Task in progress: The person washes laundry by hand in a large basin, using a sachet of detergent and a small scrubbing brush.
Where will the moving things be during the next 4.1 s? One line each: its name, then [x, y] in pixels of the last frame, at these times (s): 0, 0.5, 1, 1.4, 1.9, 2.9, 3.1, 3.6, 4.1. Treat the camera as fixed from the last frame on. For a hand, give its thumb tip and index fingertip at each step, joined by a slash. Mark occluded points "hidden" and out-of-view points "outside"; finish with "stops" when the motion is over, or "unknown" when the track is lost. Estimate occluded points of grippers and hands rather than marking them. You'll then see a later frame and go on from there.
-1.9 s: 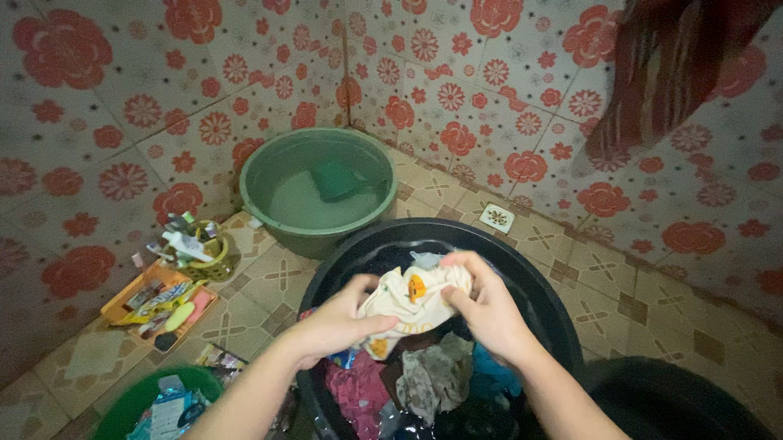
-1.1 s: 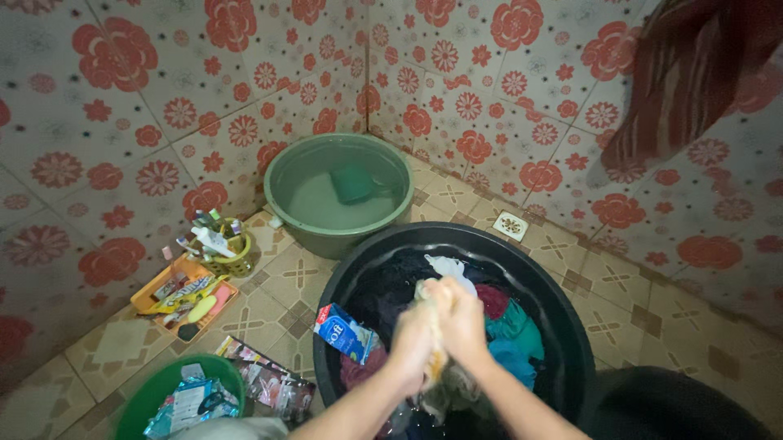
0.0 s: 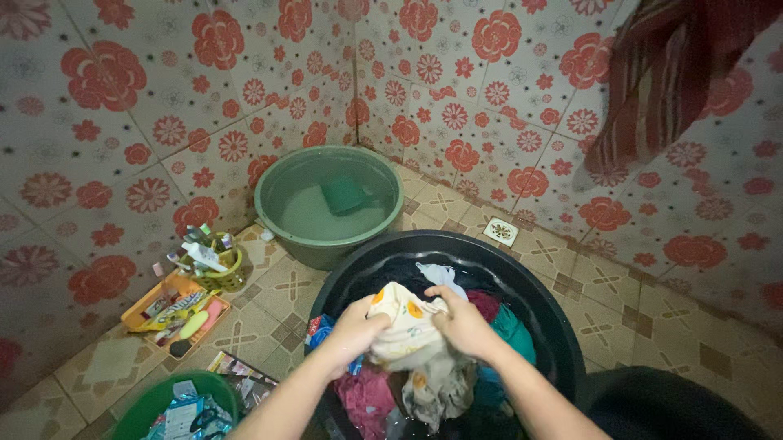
cream printed cloth: [404, 324] [431, 355] [431, 339] [434, 345] [467, 366] stops
blue detergent sachet: [323, 335] [323, 335] [323, 335] [340, 338] [390, 349] [434, 356] stops
left hand: [389, 321]/[398, 309] [379, 366]/[371, 349] [398, 413]/[392, 400] [322, 334]/[309, 310] [386, 328]/[381, 322] [424, 313]/[425, 316] [429, 308]/[433, 315] [425, 305]/[422, 318] [425, 308]/[425, 319]
right hand: [439, 320]/[431, 298] [420, 389]/[412, 363] [411, 372]/[408, 352] [426, 368]/[414, 349] [416, 348]/[414, 308] [434, 323]/[426, 310] [435, 313]/[427, 306] [430, 309]/[422, 305] [431, 306]/[422, 308]

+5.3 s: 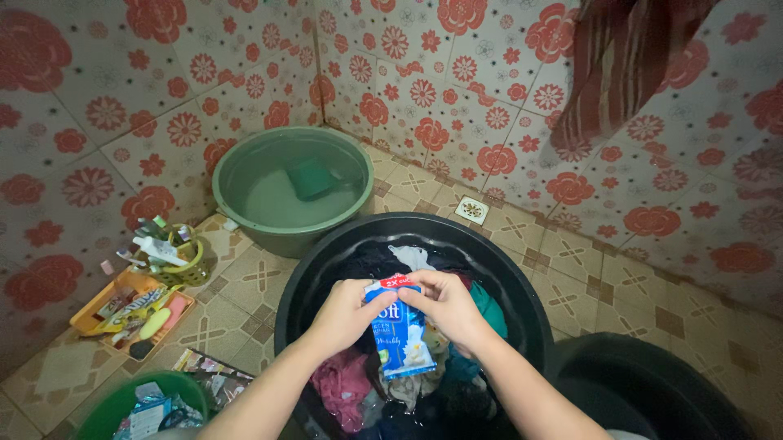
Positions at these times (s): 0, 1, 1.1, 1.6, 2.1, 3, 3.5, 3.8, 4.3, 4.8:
cream printed cloth: [436, 342] [436, 342] [436, 342] [436, 342] [436, 342] [405, 333] [399, 336] [392, 338] [377, 339] [397, 357]
blue detergent sachet: [400, 329] [400, 333] [400, 334] [396, 326] [403, 334] [319, 332] [301, 327] stops
left hand: [394, 298]/[390, 303] [392, 294]/[397, 304] [392, 293]/[397, 305] [396, 306]/[393, 313] [393, 297]/[395, 322] [324, 320]/[322, 318] [343, 315]/[342, 285] [383, 317]/[385, 302] [374, 293]/[381, 295] [393, 297]/[400, 302]
right hand: [401, 296]/[394, 289] [399, 292]/[395, 291] [399, 291]/[395, 290] [402, 300]/[398, 291] [404, 288]/[394, 286] [414, 336]/[422, 315] [414, 321]/[418, 323] [383, 291]/[400, 305] [382, 286]/[386, 294] [395, 273]/[403, 294]

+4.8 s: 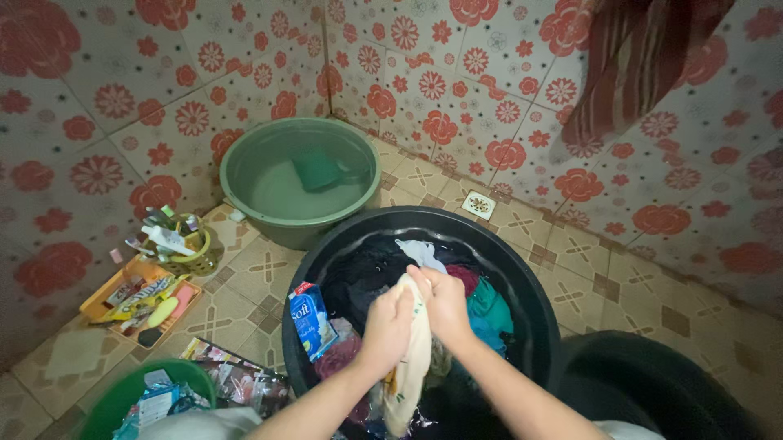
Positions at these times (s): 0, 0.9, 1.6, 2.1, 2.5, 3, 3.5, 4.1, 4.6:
cream printed cloth: [410, 352] [406, 339] [417, 347] [405, 326] [393, 306] [397, 326] [395, 305] stops
left hand: [403, 292]/[410, 297] [393, 283]/[402, 293] [411, 296]/[414, 303] [381, 272]/[394, 273] [376, 266]/[395, 275] [386, 273]/[404, 287] [382, 259]/[398, 270] [380, 264]/[388, 257] [383, 259]/[390, 276]
right hand: [406, 268]/[413, 289] [402, 283]/[404, 298] [414, 273]/[423, 282] [414, 266]/[406, 274] [387, 315]/[401, 312] [392, 291]/[397, 305] [422, 286]/[420, 272] [396, 362]/[393, 265] [411, 327]/[395, 310]

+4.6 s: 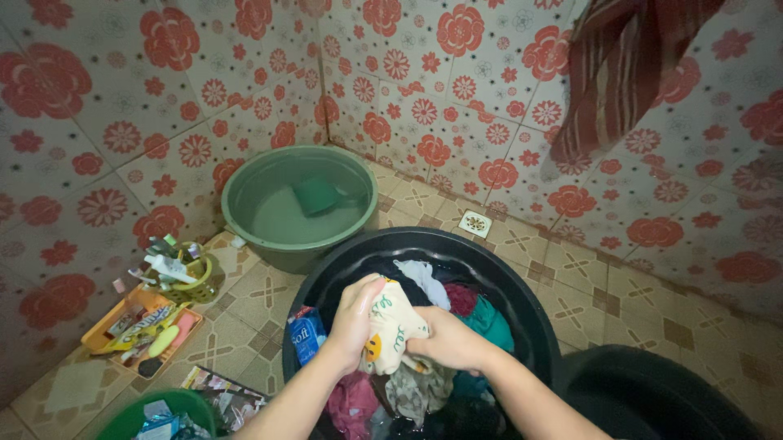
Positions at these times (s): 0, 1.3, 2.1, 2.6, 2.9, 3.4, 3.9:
cream printed cloth: [391, 328] [407, 322] [408, 317] [425, 328] [421, 338] [426, 377] [396, 330]
left hand: [380, 282]/[387, 297] [403, 299]/[402, 294] [430, 342]/[433, 343] [445, 345]/[441, 361] [445, 359]/[450, 353] [428, 405]/[403, 396] [392, 362]/[372, 336]
right hand: [409, 348]/[394, 331] [419, 296]/[416, 289] [423, 287]/[412, 280] [410, 295]/[400, 287] [407, 293]/[411, 315] [408, 325]/[410, 327] [424, 352]/[414, 303]

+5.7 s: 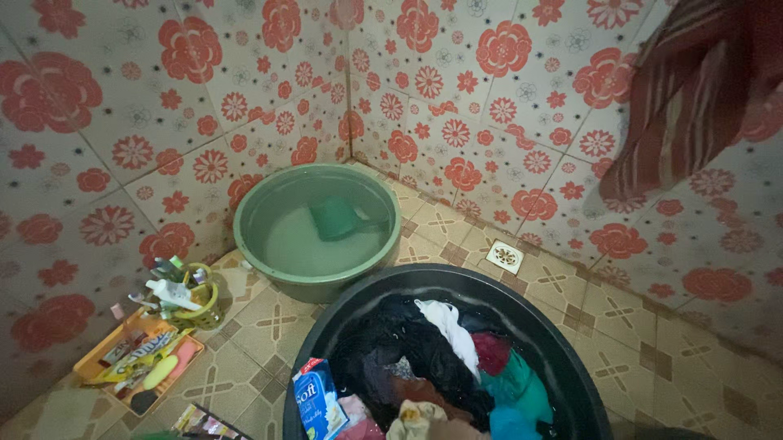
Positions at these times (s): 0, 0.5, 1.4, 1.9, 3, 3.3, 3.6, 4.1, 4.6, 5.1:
cream printed cloth: [418, 422] [414, 434] [437, 373] [426, 389] [431, 417] [418, 417] [427, 391] [423, 439] outside outside
left hand: outside/[391, 436] outside/[385, 428] [432, 400]/[434, 373] [430, 392]/[445, 395] outside outside/[424, 424] [418, 392]/[407, 362] [398, 367]/[404, 376] [408, 371]/[408, 382] [412, 380]/[424, 395]
right hand: [411, 413]/[417, 396] [431, 436]/[431, 427] [461, 366]/[444, 357] [433, 422]/[436, 343] [412, 390]/[431, 396] [405, 401]/[421, 402] [441, 356]/[440, 366] [418, 376]/[426, 382] [406, 393]/[410, 397] [426, 364]/[441, 370]

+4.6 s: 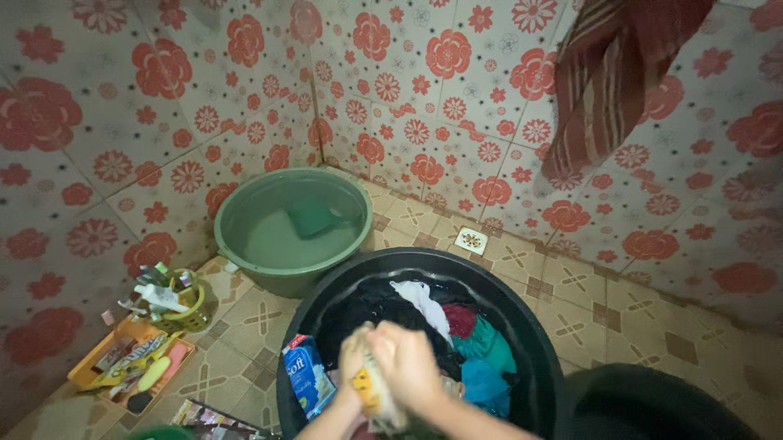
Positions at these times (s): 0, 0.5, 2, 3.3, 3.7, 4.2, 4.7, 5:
cream printed cloth: [373, 385] [407, 384] [412, 391] [412, 348] [401, 379] [403, 380] [399, 372] [395, 375]
left hand: [382, 329]/[384, 341] [384, 330]/[395, 343] [379, 417]/[375, 407] [393, 333]/[391, 345] [381, 323]/[394, 332] [385, 322]/[396, 334] [389, 316]/[392, 333] [391, 320]/[394, 334]
right hand: [377, 335]/[381, 341] [393, 313]/[406, 319] [382, 396]/[381, 381] [432, 318]/[416, 304] [386, 337]/[398, 345] [392, 323]/[403, 336] [405, 331]/[399, 344] [396, 330]/[403, 351]

